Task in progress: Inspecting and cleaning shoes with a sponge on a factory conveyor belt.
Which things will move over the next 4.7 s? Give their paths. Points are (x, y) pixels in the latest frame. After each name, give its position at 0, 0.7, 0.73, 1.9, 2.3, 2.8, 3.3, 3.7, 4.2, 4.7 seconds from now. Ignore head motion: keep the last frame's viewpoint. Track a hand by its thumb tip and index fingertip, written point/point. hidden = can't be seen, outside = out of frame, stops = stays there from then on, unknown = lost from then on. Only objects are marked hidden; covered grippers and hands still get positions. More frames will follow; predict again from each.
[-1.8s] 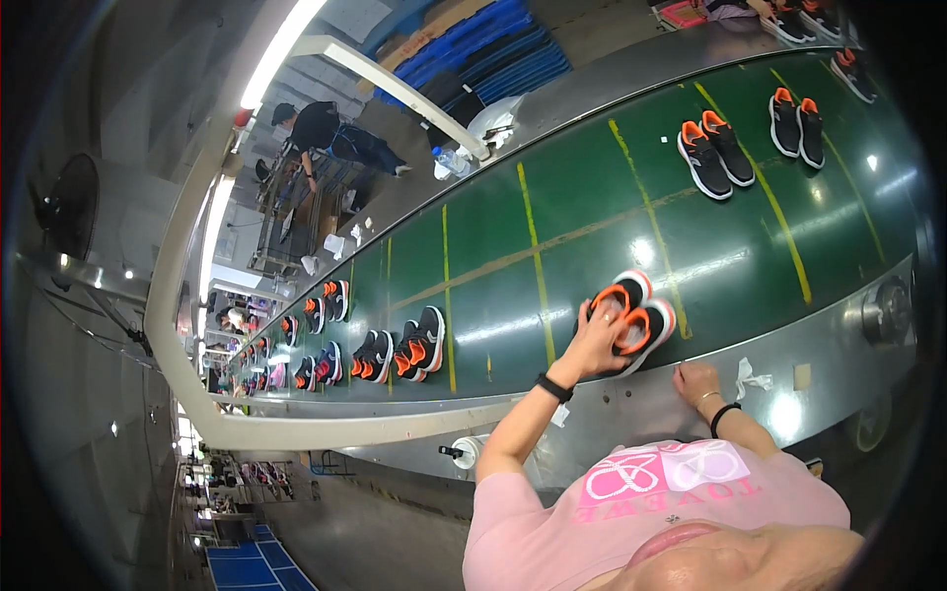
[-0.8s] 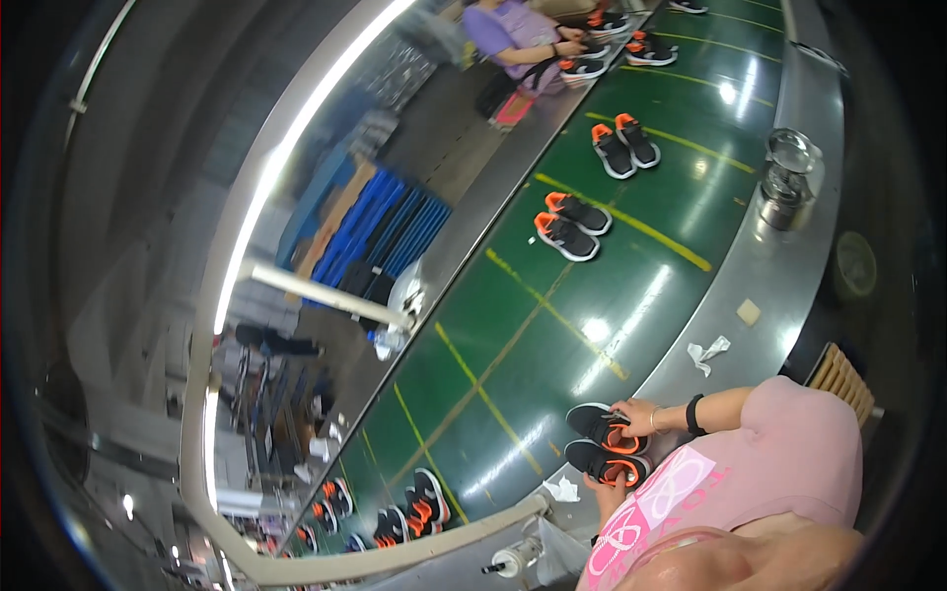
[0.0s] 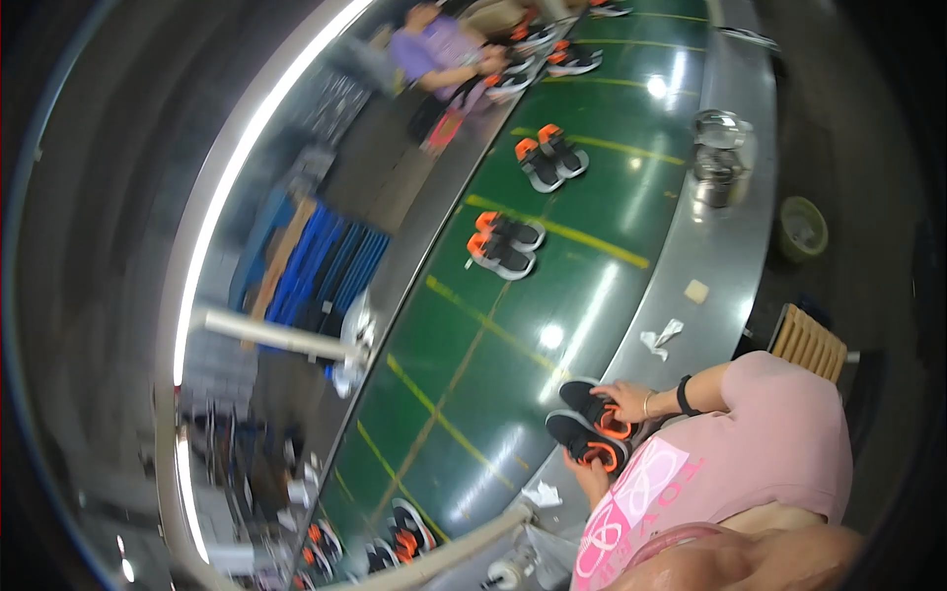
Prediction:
left hand: (596, 457)/(567, 447) (596, 452)/(570, 445) (596, 453)/(570, 446) (577, 438)/(554, 425) (581, 442)/(554, 433) (588, 454)/(561, 444) (585, 451)/(558, 441) (586, 445)/(558, 437) (603, 444)/(571, 439) (607, 437)/(569, 437)
right hand: (613, 414)/(594, 392) (619, 411)/(597, 387) (619, 414)/(597, 387) (574, 419)/(550, 399) (613, 433)/(596, 438) (611, 421)/(585, 421) (610, 421)/(586, 421) (609, 413)/(588, 416) (624, 411)/(601, 420) (630, 400)/(603, 407)

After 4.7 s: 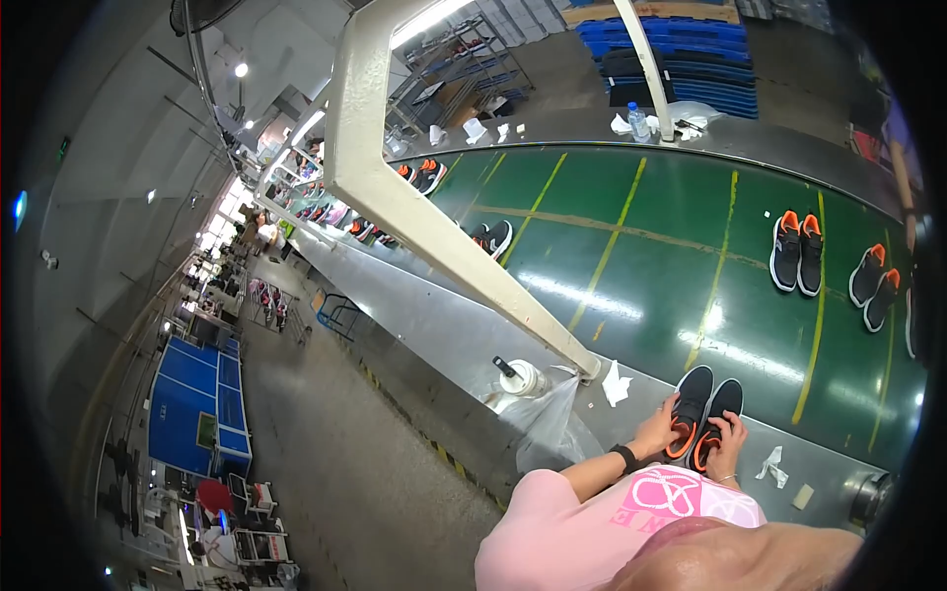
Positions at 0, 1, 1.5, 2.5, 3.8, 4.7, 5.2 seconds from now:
left hand: (678, 432)/(673, 393) (685, 351)/(668, 299) (658, 301)/(580, 258) (687, 421)/(691, 407) (687, 411)/(688, 404) (691, 419)/(694, 409) (726, 434)/(755, 432)
right hand: (717, 448)/(713, 424) (706, 445)/(702, 423) (701, 440)/(699, 417) (696, 435)/(694, 413) (698, 430)/(696, 408) (708, 441)/(707, 419) unknown

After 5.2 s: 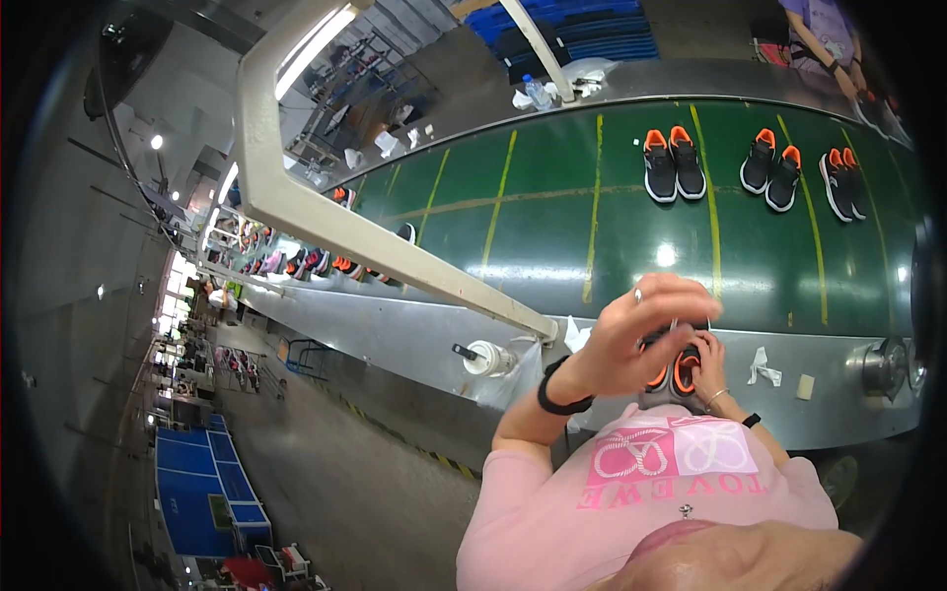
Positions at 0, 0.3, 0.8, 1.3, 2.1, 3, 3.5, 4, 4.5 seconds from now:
pair of black and orange sneakers: (670, 340) (672, 340) (676, 339) (680, 345) (679, 342) (687, 329) stops
left hand: (684, 328)/(711, 313) (699, 476)/(688, 549) (749, 425)/outside (756, 441)/(708, 493) (654, 364)/(639, 329) (651, 350)/(665, 344) (637, 348)/(656, 338) (635, 343)/(649, 328) (628, 329)/(640, 319)

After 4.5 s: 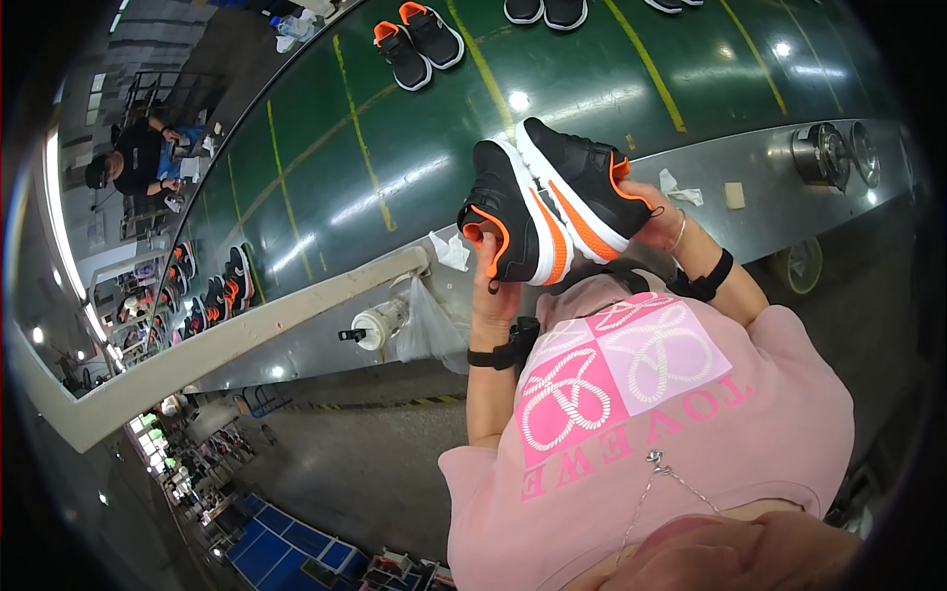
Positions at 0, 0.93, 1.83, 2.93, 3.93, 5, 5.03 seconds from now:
pair of black and orange sneakers: (556, 204) (557, 197) (516, 205) (510, 230) (513, 242) stops
small pale yellow sponge: (734, 195) (734, 195) (734, 195) (734, 195) (714, 190) (548, 178) (550, 177)
left hand: (483, 235)/(494, 211) (500, 232)/(468, 194) (509, 266)/(459, 226) (497, 271)/(467, 238) (560, 246)/(543, 200) (561, 246)/(550, 218) (562, 246)/(551, 219)
right hand: (612, 189)/(587, 188) (614, 200)/(586, 179) (570, 212)/(561, 161) (553, 247)/(546, 199) (702, 194)/(719, 181) (531, 186)/(539, 180) (535, 188)/(544, 181)

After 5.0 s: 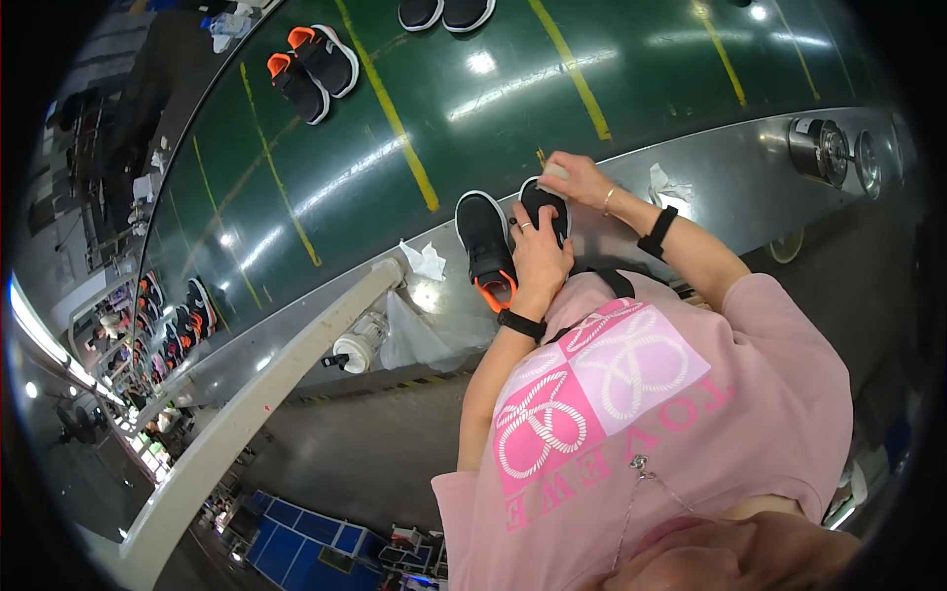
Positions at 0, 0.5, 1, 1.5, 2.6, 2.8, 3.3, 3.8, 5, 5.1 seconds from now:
pair of black and orange sneakers: (512, 241) (515, 241) (514, 241) (514, 243) (511, 247) (512, 246) (461, 198) (387, 146) (376, 167) (376, 167)
pair of black and orange sneakers: (312, 72) (312, 72) (312, 72) (312, 72) (312, 72) (312, 72) (312, 72) (312, 72) (277, 94) (273, 97)
left hand: (566, 243)/(553, 215) (567, 242)/(555, 216) (566, 241)/(556, 217) (565, 242)/(555, 218) (529, 253)/(508, 236) (520, 282)/(485, 257) (463, 232)/(433, 195) (393, 173)/(363, 165) (291, 84)/(256, 91) (290, 83)/(253, 93)
right hand: (534, 179)/(541, 169) (532, 177)/(541, 166) (527, 172)/(536, 161) (532, 179)/(542, 167) (564, 197)/(574, 188) (565, 198)/(572, 186) (566, 200)/(572, 189) (567, 206)/(569, 190) (585, 222)/(590, 211) (587, 222)/(593, 211)

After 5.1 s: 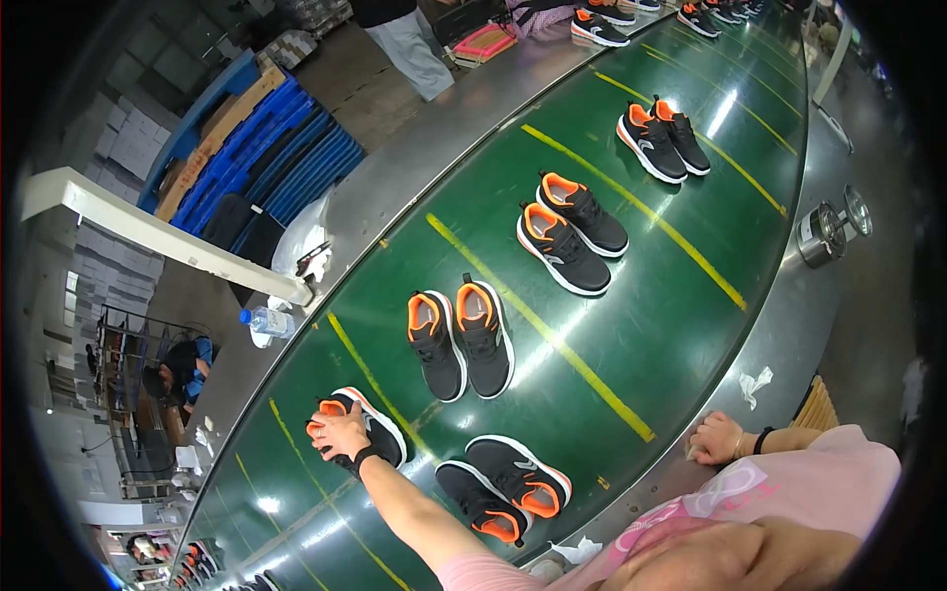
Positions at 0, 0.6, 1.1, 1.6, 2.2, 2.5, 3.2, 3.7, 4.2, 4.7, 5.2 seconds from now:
pair of black and orange sneakers: (360, 430) (370, 446) (504, 365) (616, 515) (618, 528) stops
pair of black and orange sneakers: (460, 341) (460, 341) (460, 341) (460, 341) (460, 341) (446, 360) (459, 370) (663, 414) (741, 464) (715, 461) (749, 468)
left hand: (361, 401)/(320, 410) (387, 414)/(358, 420) (532, 398)/(505, 381) (608, 560)/(615, 542) (508, 400)/(480, 386) (420, 331)/(389, 333) (455, 348)/(439, 345) (623, 423)/(633, 404) (725, 483)/(737, 466) (693, 491)/(659, 482) (708, 515)/(705, 500)
right hand: (693, 456)/(694, 444) (692, 446)/(690, 433) (683, 438)/(683, 427) (680, 442)/(681, 430) (687, 440)/(690, 429) (690, 448)/(690, 436) (686, 446)/(685, 435) (683, 438)/(684, 426) (758, 401)/(758, 388) (732, 451)/(729, 418) (769, 442)/(745, 438)

